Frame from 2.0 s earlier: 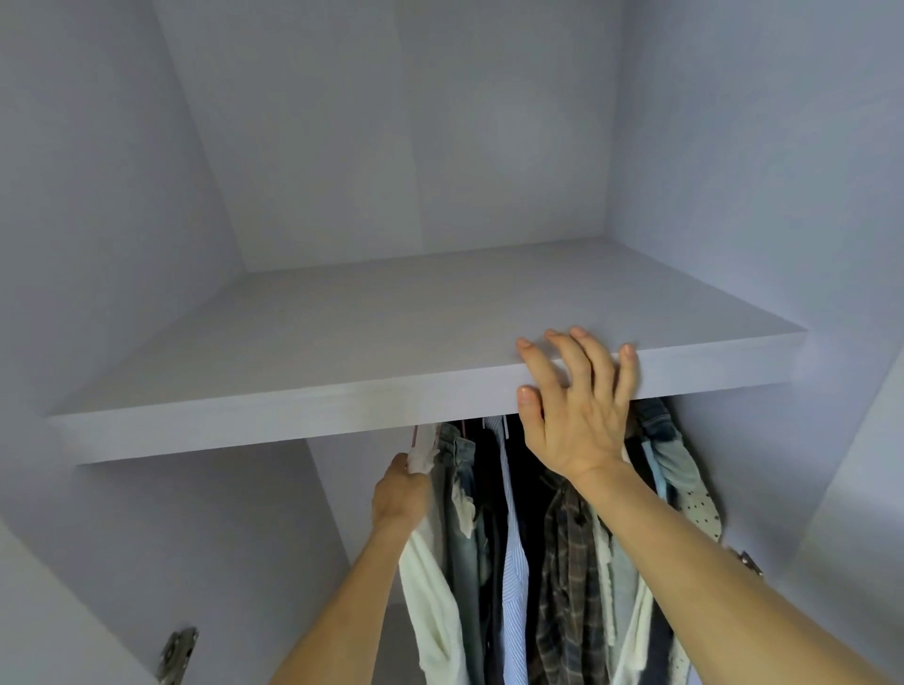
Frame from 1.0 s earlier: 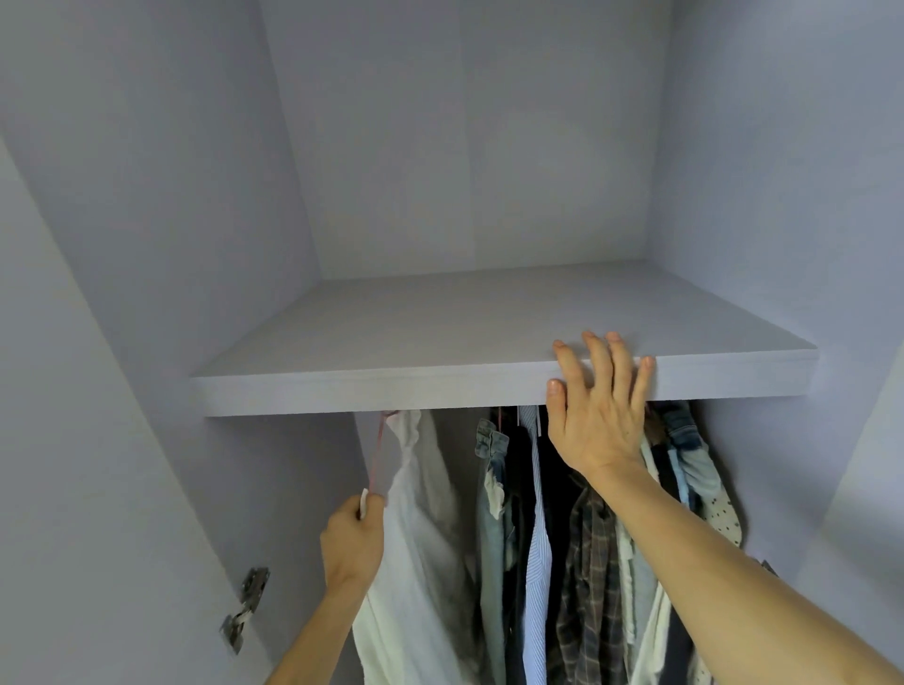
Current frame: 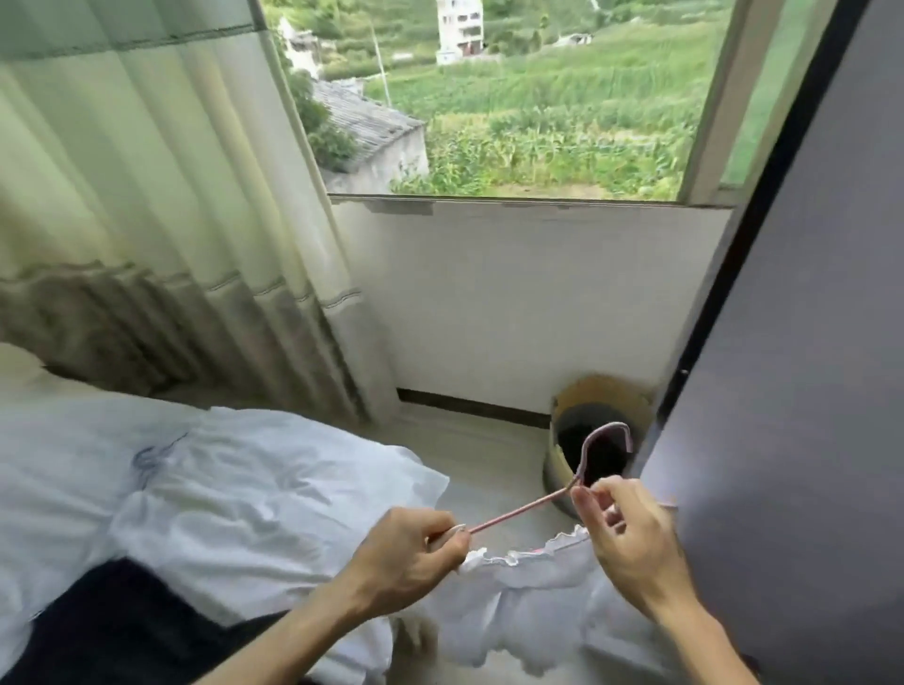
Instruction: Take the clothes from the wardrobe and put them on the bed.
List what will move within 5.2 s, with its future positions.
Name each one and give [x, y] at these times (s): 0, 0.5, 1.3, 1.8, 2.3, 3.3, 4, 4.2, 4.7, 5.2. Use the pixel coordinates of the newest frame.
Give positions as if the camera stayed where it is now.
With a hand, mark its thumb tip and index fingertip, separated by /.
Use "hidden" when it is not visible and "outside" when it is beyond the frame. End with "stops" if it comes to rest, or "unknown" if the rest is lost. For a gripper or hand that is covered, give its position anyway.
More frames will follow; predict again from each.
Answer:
white ruffled blouse on pink hanger: [530, 607] [361, 515] [226, 433] [177, 450] [216, 481] [399, 475] stops
left hand: [465, 529]/[432, 552] [304, 422]/[293, 443] [101, 363]/[122, 371] [67, 405]/[84, 395] [99, 458]/[108, 452] [209, 504]/[217, 487] [581, 563]/[625, 537] outside unknown
right hand: [577, 487]/[586, 510] [352, 369]/[375, 382] [260, 390]/[263, 364] [239, 470]/[244, 441] [250, 528]/[261, 502] [284, 465]/[290, 460] outside/[735, 643] outside unknown

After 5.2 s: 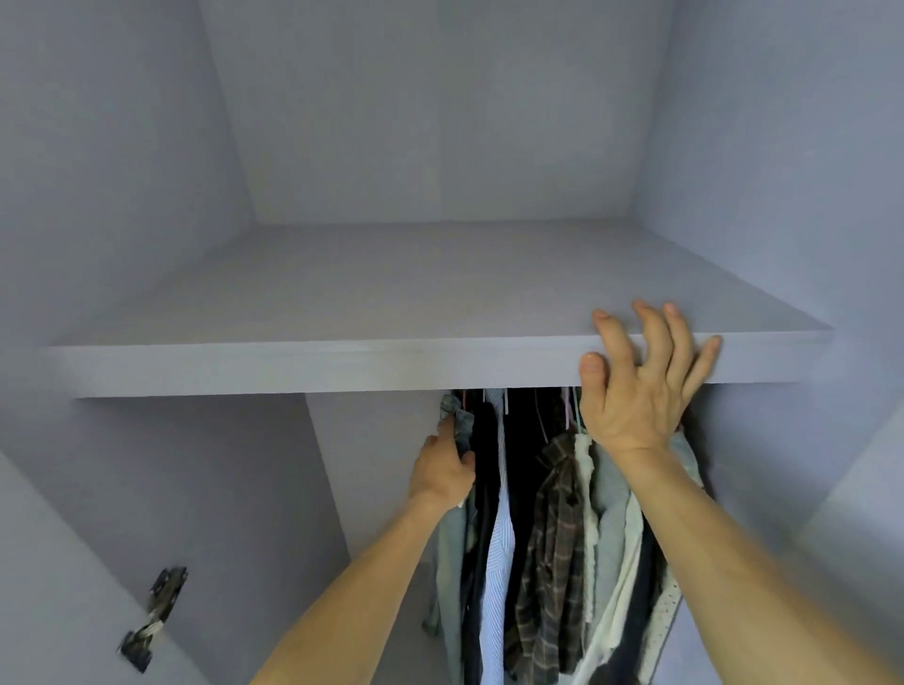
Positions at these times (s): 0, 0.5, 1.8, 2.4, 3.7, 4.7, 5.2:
blue jeans on pink hanger: [451, 544] [449, 538] [391, 589] outside hidden hidden hidden
left hand: [472, 454]/[450, 417] [444, 431]/[438, 440] [366, 512]/[371, 522] outside unknown
right hand: [600, 347]/[604, 311] [602, 346]/[607, 307] [582, 392]/[609, 340] outside unknown

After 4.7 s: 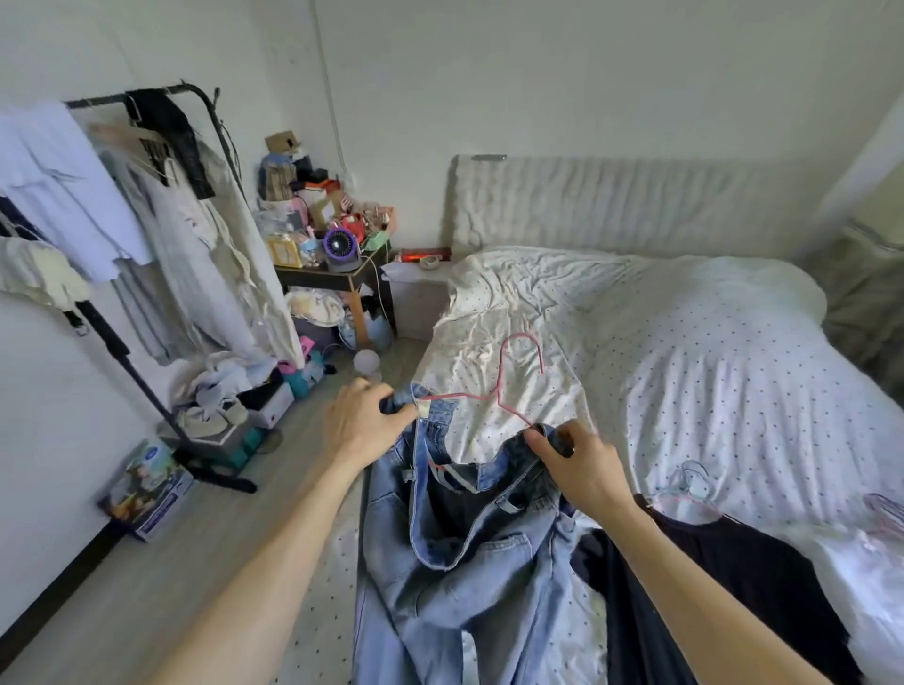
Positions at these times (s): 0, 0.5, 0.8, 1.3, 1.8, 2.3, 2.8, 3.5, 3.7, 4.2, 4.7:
blue jeans on pink hanger: [459, 565] [457, 518] [458, 529] [467, 567] stops
left hand: [414, 404]/[385, 418] [443, 440]/[436, 439] [444, 427]/[438, 422] [456, 630]/[450, 586] [534, 609]/[525, 611] outside unknown
right hand: [530, 429]/[560, 456] [539, 499]/[540, 512] [513, 590]/[523, 571] [497, 638]/[507, 609] outside/[686, 678] unknown

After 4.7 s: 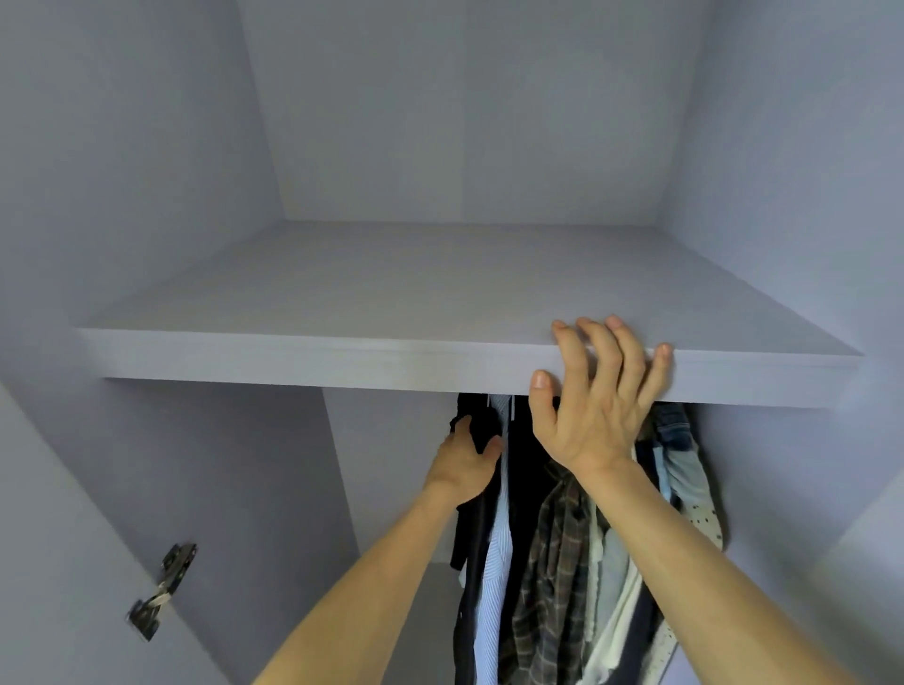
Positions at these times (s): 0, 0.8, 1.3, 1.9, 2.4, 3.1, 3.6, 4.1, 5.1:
black trousers on white hanger: [473, 530] [439, 506] [349, 596] outside hidden hidden hidden hidden hidden
left hand: [496, 437]/[470, 415] [428, 405]/[425, 402] [321, 572]/[313, 565] unknown
right hand: [548, 360]/[567, 316] [548, 362]/[568, 322] [482, 430]/[499, 370] outside unknown

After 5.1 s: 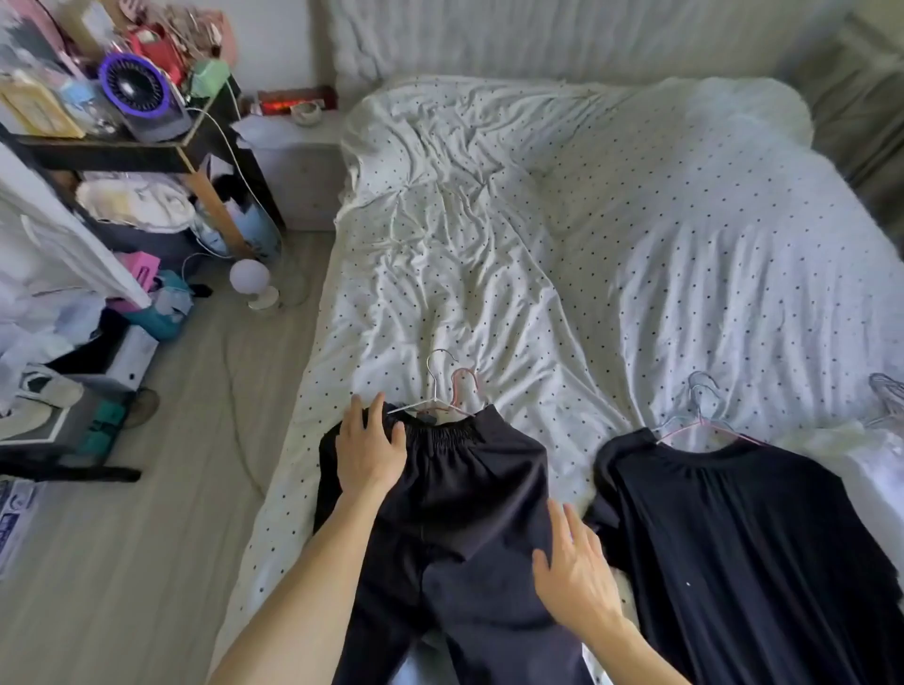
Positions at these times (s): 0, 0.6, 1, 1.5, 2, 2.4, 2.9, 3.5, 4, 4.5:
black trousers on white hanger: [452, 544] [430, 556] stops
left hand: [401, 423]/[383, 398] [437, 633]/[426, 588] [644, 676]/[616, 615] unknown
right hand: [537, 551]/[557, 497] [550, 670]/[547, 627] outside unknown

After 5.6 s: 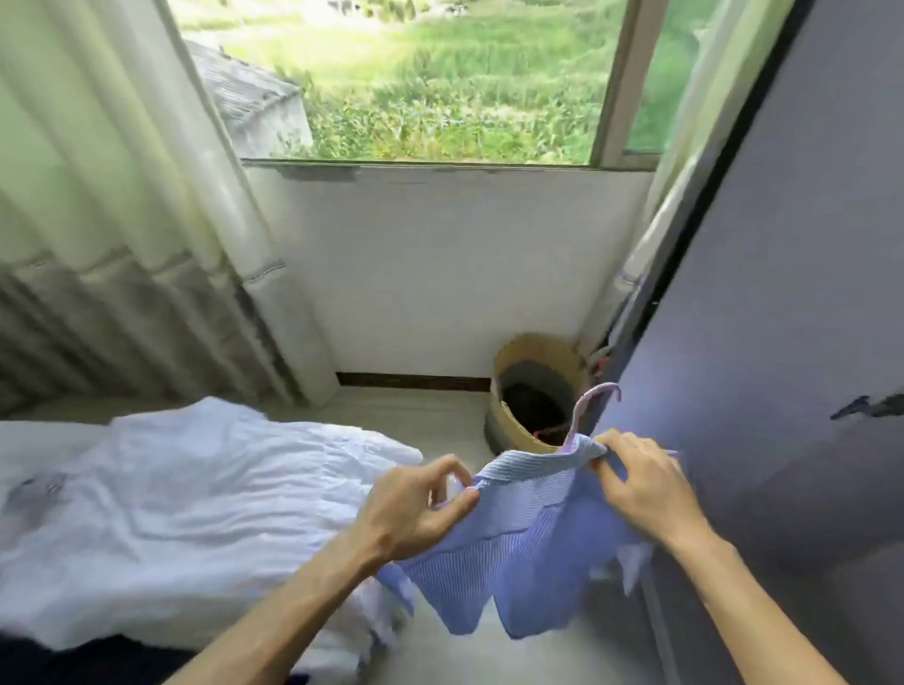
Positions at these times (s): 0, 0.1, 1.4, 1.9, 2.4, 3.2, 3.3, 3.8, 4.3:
blue striped shirt on pink hanger: [523, 551] [461, 551] outside outside outside outside outside outside outside
left hand: [477, 490]/[465, 474] [406, 512]/[397, 455] outside outside outside outside outside outside outside
right hand: [593, 458]/[593, 463] [523, 461]/[520, 463] [62, 678]/[81, 654] outside outside outside outside outside outside

